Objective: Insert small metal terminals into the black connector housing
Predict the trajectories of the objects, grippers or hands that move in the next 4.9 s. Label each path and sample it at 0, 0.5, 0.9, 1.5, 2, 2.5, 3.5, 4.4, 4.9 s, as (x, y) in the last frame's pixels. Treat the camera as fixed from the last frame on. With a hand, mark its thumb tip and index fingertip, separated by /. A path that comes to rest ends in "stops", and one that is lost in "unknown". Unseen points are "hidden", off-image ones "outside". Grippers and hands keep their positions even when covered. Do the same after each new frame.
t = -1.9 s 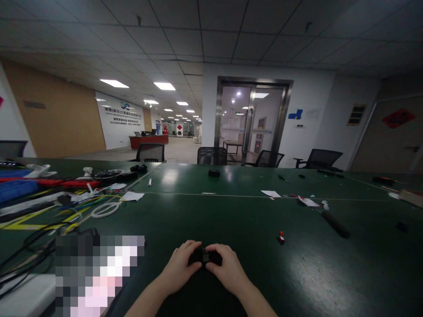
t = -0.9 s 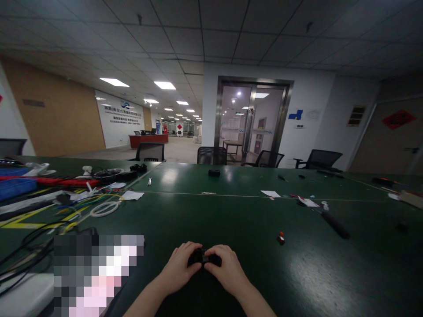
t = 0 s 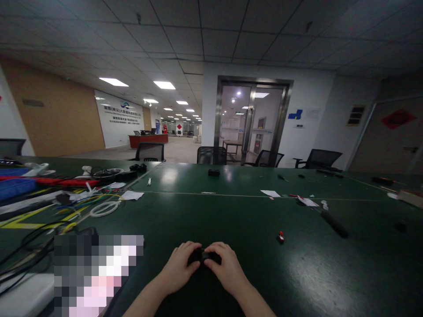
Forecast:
small black block with metal terminals: (206, 255) (211, 243) (215, 239) (219, 236) (221, 235) (221, 235) (221, 235) (211, 242) (206, 256)
right hand: (208, 261)/(204, 253) (212, 250)/(210, 240) (216, 245)/(215, 234) (220, 241)/(222, 229) (222, 239)/(224, 229) (222, 239)/(224, 229) (222, 239)/(223, 230) (213, 248)/(211, 238) (208, 262)/(204, 253)

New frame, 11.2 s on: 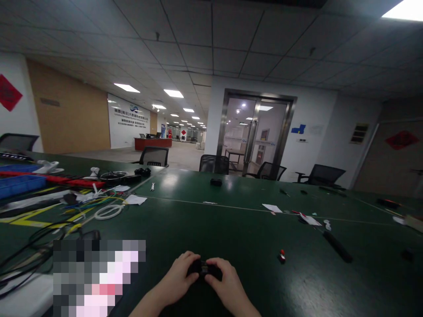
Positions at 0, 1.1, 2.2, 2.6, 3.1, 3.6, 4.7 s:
small black block with metal terminals: (205, 269) (218, 252) (231, 245) (231, 245) (229, 246) (215, 255) (207, 270)
right hand: (209, 277)/(206, 263) (218, 257)/(217, 249) (232, 249)/(234, 241) (232, 250)/(233, 241) (231, 250)/(232, 242) (216, 260)/(215, 251) (210, 275)/(204, 268)

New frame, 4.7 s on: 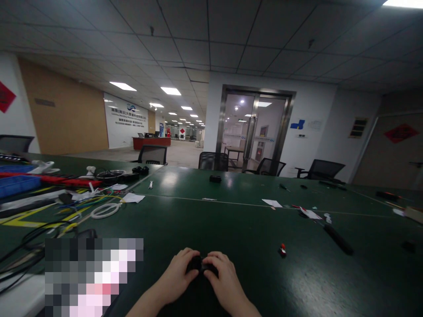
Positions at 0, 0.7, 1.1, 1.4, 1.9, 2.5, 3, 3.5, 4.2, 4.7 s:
small black block with metal terminals: (206, 266) (205, 266) (204, 264) (204, 262) (202, 264) (202, 266) (203, 265) (203, 266) (207, 260) (215, 250)
left hand: (194, 272)/(202, 256) (194, 275)/(201, 253) (194, 273)/(200, 258) (194, 271)/(200, 254) (192, 273)/(200, 253) (163, 239)/(157, 231) (168, 239)/(164, 229) (193, 278)/(200, 257) (193, 278)/(201, 262) (195, 277)/(202, 261)
right hand: (209, 271)/(202, 264) (211, 273)/(207, 254) (210, 273)/(206, 254) (209, 270)/(205, 254) (208, 273)/(203, 257) (209, 275)/(204, 258) (209, 274)/(205, 257) (209, 277)/(202, 261) (210, 267)/(206, 257) (215, 256)/(214, 246)

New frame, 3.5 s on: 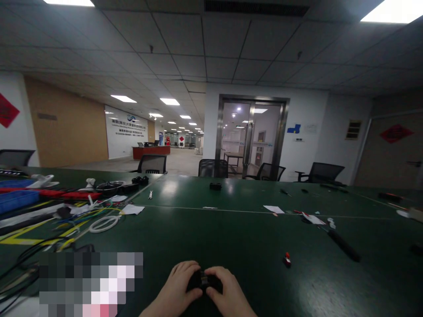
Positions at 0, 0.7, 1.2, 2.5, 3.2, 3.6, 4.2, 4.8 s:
small black block with metal terminals: (205, 280) (209, 274) (217, 263) (228, 256) (231, 255) (230, 254) (227, 256) (212, 267)
left hand: (195, 294)/(202, 271) (195, 294)/(203, 276) (197, 293)/(204, 275) (195, 293)/(203, 274) (197, 293)/(203, 275) (195, 293)/(203, 274) (198, 283)/(202, 268) (194, 292)/(201, 270)
right hand: (211, 292)/(203, 275) (213, 281)/(208, 271) (217, 269)/(216, 258) (229, 260)/(228, 249) (232, 259)/(231, 248) (231, 259)/(230, 249) (229, 260)/(228, 250) (213, 272)/(211, 262)

